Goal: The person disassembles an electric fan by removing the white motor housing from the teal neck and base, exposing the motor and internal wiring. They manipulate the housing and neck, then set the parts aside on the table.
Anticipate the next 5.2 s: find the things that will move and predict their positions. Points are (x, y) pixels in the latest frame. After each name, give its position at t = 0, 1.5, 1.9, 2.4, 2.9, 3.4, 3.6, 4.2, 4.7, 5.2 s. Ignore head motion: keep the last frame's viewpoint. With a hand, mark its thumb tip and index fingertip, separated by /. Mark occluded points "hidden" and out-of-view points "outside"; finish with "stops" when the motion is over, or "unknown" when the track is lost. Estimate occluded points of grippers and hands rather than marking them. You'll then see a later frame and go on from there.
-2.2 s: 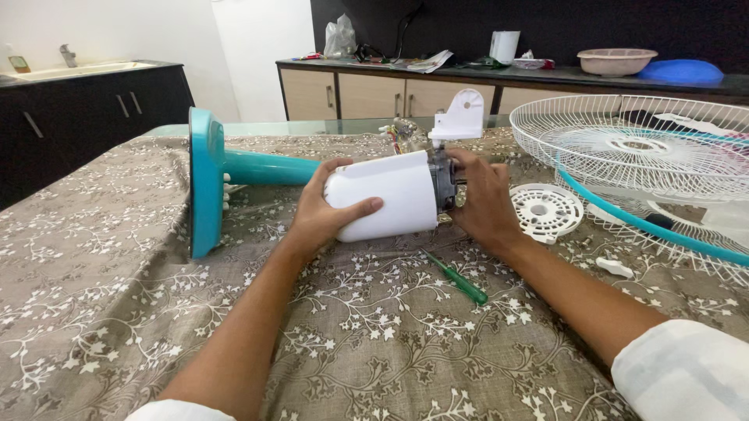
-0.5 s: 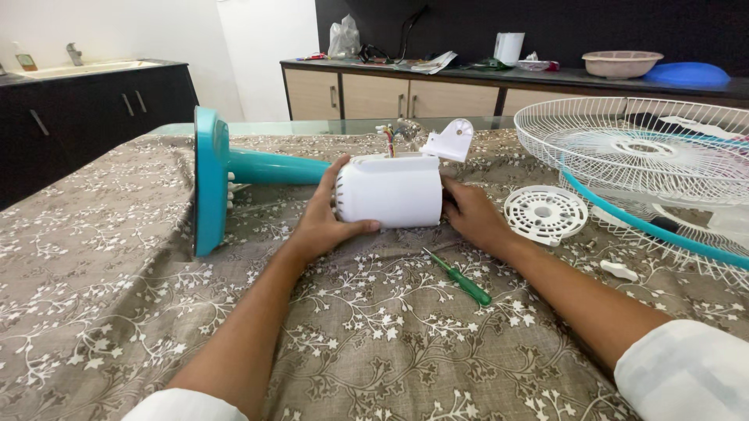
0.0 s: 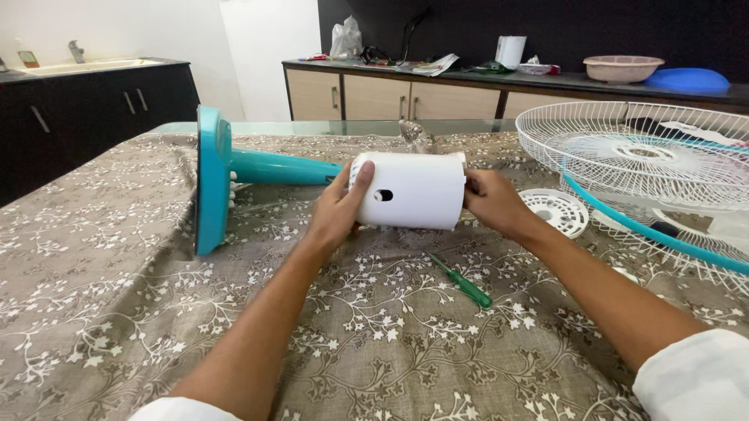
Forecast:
white fan motor housing with motor: (408, 191) (414, 199) (417, 206) stops
left hand: (367, 168)/(351, 159) (403, 229)/(378, 159) (401, 217)/(379, 164) (399, 216)/(380, 167) (401, 230)/(383, 167) (400, 203)/(379, 160) (398, 201)/(376, 163) (395, 210)/(369, 158) (386, 200)/(368, 155) (378, 206)/(370, 159)
right hand: (450, 188)/(440, 181) (461, 194)/(455, 199) (467, 199)/(455, 202) (464, 196)/(455, 201) (468, 190)/(450, 193) (464, 187)/(451, 187) (464, 190)/(452, 189) (454, 233)/(442, 195) (460, 225)/(449, 199) (451, 215)/(450, 203)

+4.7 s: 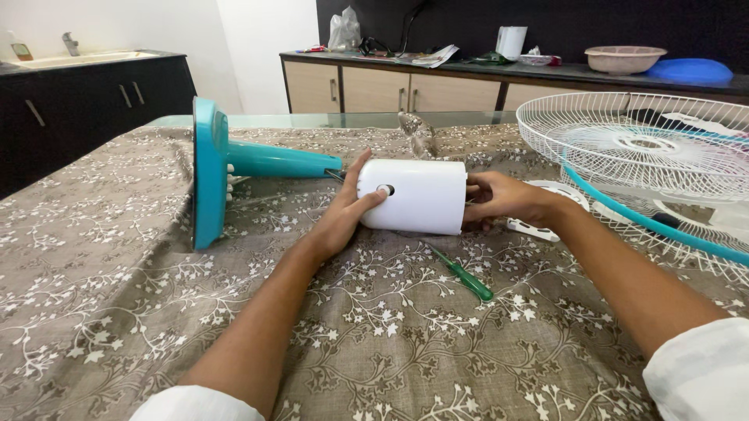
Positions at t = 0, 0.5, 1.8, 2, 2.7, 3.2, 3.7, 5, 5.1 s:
white fan motor housing with motor: (413, 196) (413, 198) (419, 199) (421, 198) (418, 201) (419, 196) (412, 194) (391, 158) (397, 155)
left hand: (387, 193)/(369, 147) (379, 198)/(370, 151) (388, 218)/(381, 152) (395, 206)/(387, 151) (390, 204)/(384, 155) (394, 188)/(396, 168) (376, 168)/(370, 157) (330, 158)/(331, 167) (335, 159)/(332, 175)
right hand: (461, 217)/(450, 191) (452, 207)/(451, 195) (456, 200)/(447, 190) (455, 205)/(444, 189) (460, 220)/(445, 197) (459, 214)/(450, 197) (468, 207)/(444, 182) (439, 170)/(487, 139) (443, 167)/(457, 156)

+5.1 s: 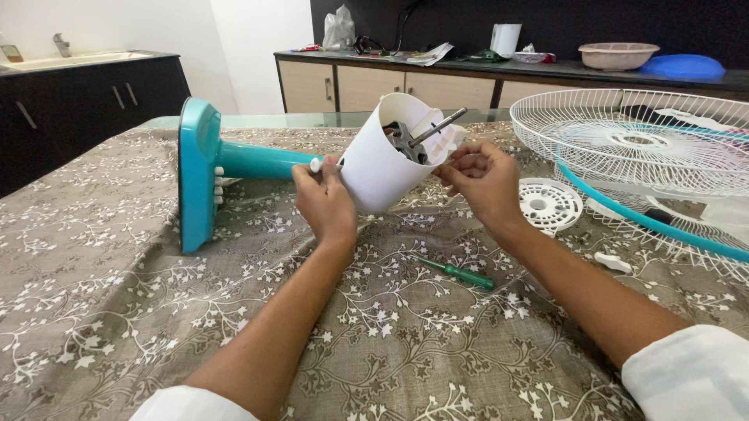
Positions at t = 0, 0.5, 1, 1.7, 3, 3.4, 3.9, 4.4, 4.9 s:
white fan motor housing with motor: (390, 154) (388, 151) (445, 171) (430, 168) (441, 183) stops
left hand: (328, 159)/(325, 175) (337, 160)/(332, 175) (438, 202)/(418, 204) (467, 234)/(467, 219) (419, 198)/(387, 173) stops
right hand: (436, 166)/(450, 155) (416, 162)/(428, 138) (442, 150)/(477, 138) (414, 178)/(461, 107) (451, 182)/(464, 122) stops

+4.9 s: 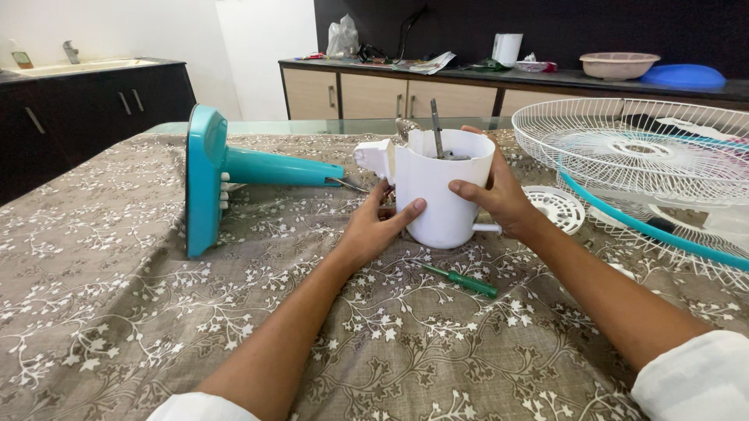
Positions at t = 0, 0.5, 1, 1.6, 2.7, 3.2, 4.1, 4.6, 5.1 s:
left hand: (422, 204)/(388, 181) (421, 205)/(387, 183) (423, 208)/(389, 186) (420, 202)/(383, 180) (409, 204)/(383, 178) stops
right hand: (456, 187)/(466, 131) (455, 184)/(463, 140) (437, 197)/(462, 140) (440, 201)/(452, 142) (471, 213)/(466, 169) (475, 211)/(465, 174) (440, 220)/(457, 155) (459, 224)/(463, 160) (477, 213)/(466, 168)

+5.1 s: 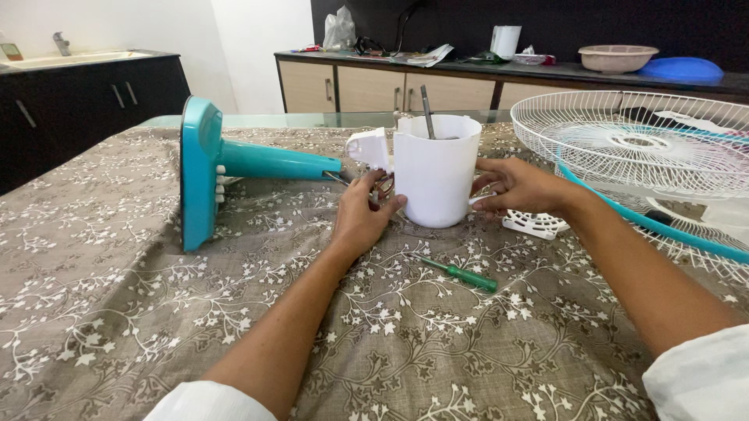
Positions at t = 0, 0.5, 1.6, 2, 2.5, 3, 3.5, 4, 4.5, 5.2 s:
white fan motor housing with motor: (435, 172) (441, 172) (451, 170) (452, 170) (453, 168) (450, 169) (446, 170) stops
teal fan base with neck: (217, 164) (217, 164) (212, 159) (187, 160) (221, 172) (190, 188) stops
left hand: (404, 201)/(378, 173) (407, 199)/(385, 168) (255, 156)/(259, 155) (233, 151)/(250, 163) (248, 154)/(260, 163) (230, 161)/(231, 183) (248, 166)/(227, 206) (294, 160)/(200, 147) (362, 193)/(345, 158) (347, 206)/(356, 197)
right hand: (475, 207)/(465, 162) (429, 200)/(459, 140) (445, 197)/(460, 148) (445, 199)/(464, 147) (447, 196)/(462, 146) (445, 198)/(464, 147) (445, 197)/(468, 140) (447, 195)/(473, 134) (517, 150)/(520, 158) (488, 208)/(498, 145)

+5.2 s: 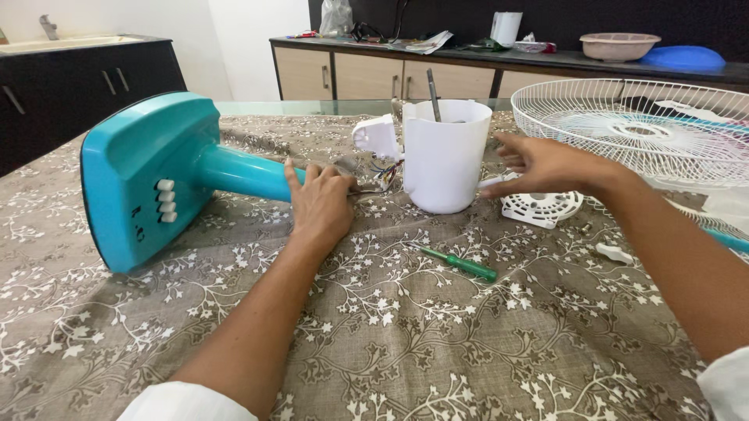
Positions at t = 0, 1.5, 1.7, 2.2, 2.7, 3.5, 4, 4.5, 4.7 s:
teal fan base with neck: (180, 177) (158, 173) (162, 171) (168, 161) (178, 155) (148, 179) (170, 142) (174, 144) (174, 146)
left hand: (344, 196)/(354, 187) (331, 169)/(314, 128) (338, 163)/(318, 122) (341, 148)/(322, 114) (352, 158)/(335, 124) (315, 178)/(315, 137) (296, 136)/(322, 95) (312, 154)/(297, 91) (320, 153)/(250, 88)
right hand: (487, 198)/(498, 134) (441, 180)/(466, 131) stops

